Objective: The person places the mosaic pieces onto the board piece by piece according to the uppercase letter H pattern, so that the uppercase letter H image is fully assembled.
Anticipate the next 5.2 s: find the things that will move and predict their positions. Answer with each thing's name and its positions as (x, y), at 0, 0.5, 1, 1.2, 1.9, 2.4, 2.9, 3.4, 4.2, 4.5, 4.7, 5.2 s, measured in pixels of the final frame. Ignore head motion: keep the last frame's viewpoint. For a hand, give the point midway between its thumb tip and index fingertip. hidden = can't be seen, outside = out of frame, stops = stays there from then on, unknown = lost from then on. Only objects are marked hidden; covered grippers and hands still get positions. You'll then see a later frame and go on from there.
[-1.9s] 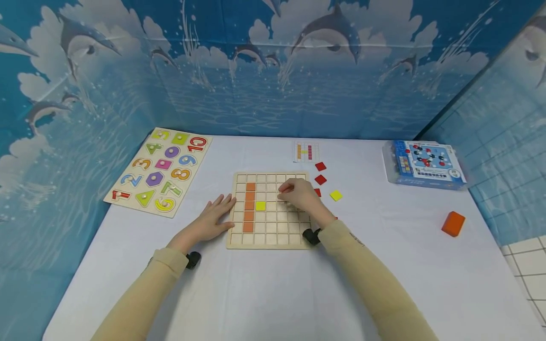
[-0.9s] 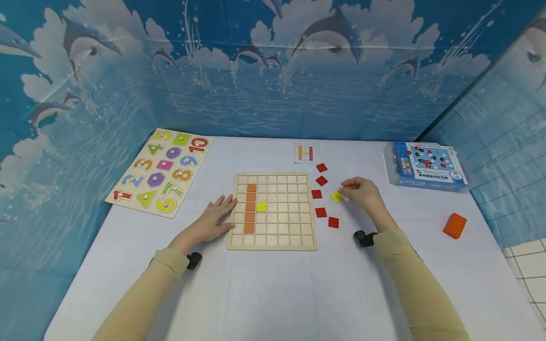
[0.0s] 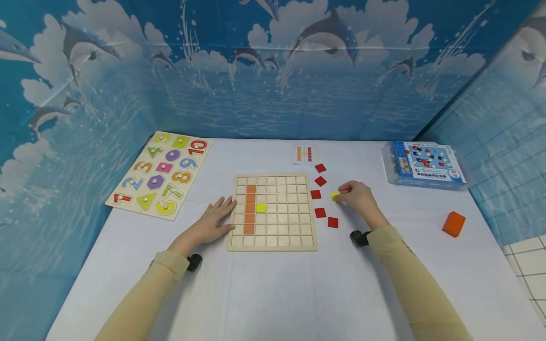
yellow square tile: (335, 196) (335, 196) (336, 196) (333, 195) (285, 199) (272, 205) stops
right hand: (346, 196) (345, 198) (346, 198) (344, 195) (295, 197) (281, 203) (280, 206) (280, 207) (318, 202) (339, 206) (343, 210) (340, 214)

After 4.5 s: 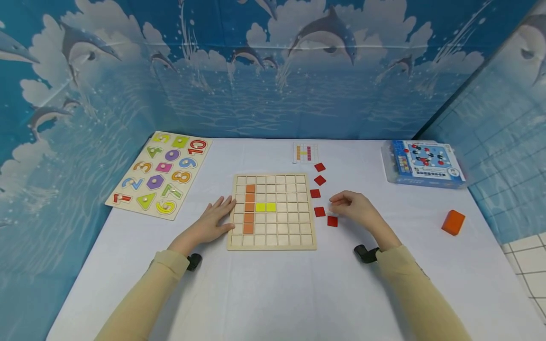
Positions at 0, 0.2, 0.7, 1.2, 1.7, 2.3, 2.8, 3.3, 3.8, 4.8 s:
red square tile: (333, 221) (333, 221) (333, 221) (332, 221) (333, 220) (318, 198) (284, 186) (280, 189) stops
right hand: (338, 205) (342, 209) (340, 213) (339, 219) (340, 224) (328, 198) (293, 184) (290, 188) (292, 185) (331, 207)

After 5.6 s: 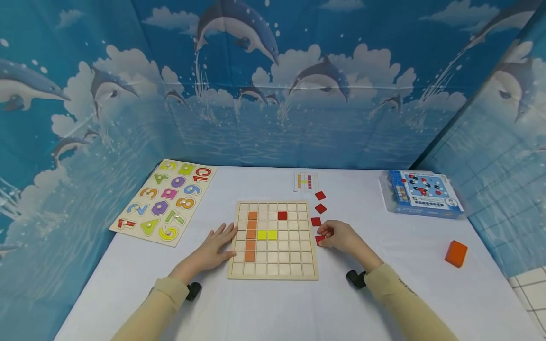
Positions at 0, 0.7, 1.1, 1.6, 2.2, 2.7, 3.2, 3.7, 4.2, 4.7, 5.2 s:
red square tile: (320, 241) (322, 242) (322, 242) (302, 221) (283, 224) stops
right hand: (327, 240) (329, 243) (331, 241) (310, 219) (292, 221) (291, 223) (306, 210) (327, 210) (326, 214) (323, 219) (323, 222)

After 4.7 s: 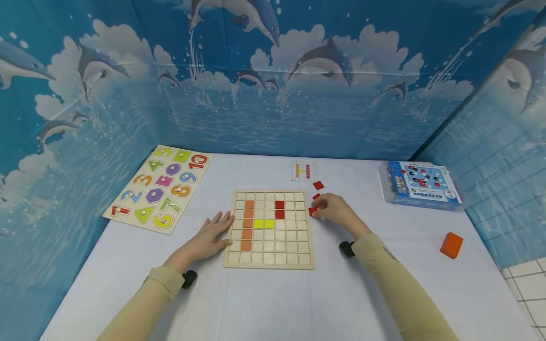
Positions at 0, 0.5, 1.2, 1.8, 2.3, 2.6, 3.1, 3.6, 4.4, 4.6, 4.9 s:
red square tile: (313, 211) (314, 211) (307, 212) (281, 221) stops
right hand: (321, 210) (321, 213) (317, 211) (291, 220) (290, 222) (289, 223) (299, 214) (325, 194) stops

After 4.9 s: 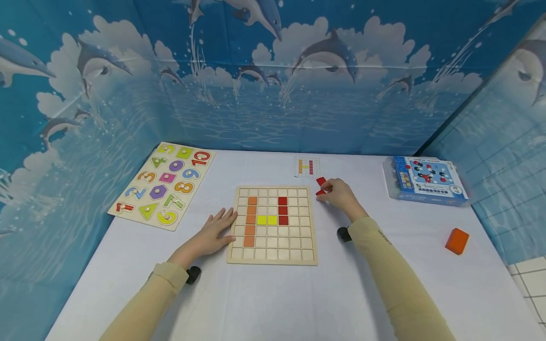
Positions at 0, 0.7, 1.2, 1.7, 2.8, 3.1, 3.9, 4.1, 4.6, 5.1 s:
red square tile: (321, 193) (322, 194) (314, 204) (288, 224) (282, 230) stops
right hand: (328, 193) (330, 197) (323, 203) (297, 224) (292, 231) (294, 229) (332, 183) stops

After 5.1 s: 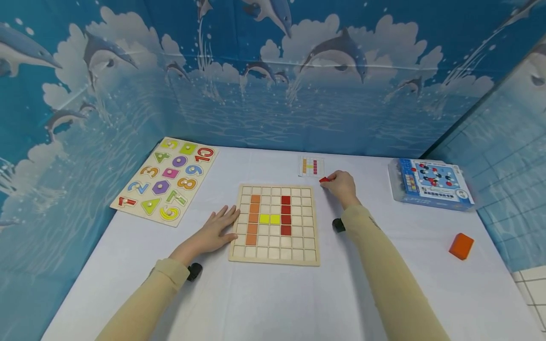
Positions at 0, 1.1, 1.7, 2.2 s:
red square tile: (324, 180) (314, 204) (292, 235) (287, 241)
right hand: (334, 183) (325, 205) (305, 235) (299, 241)

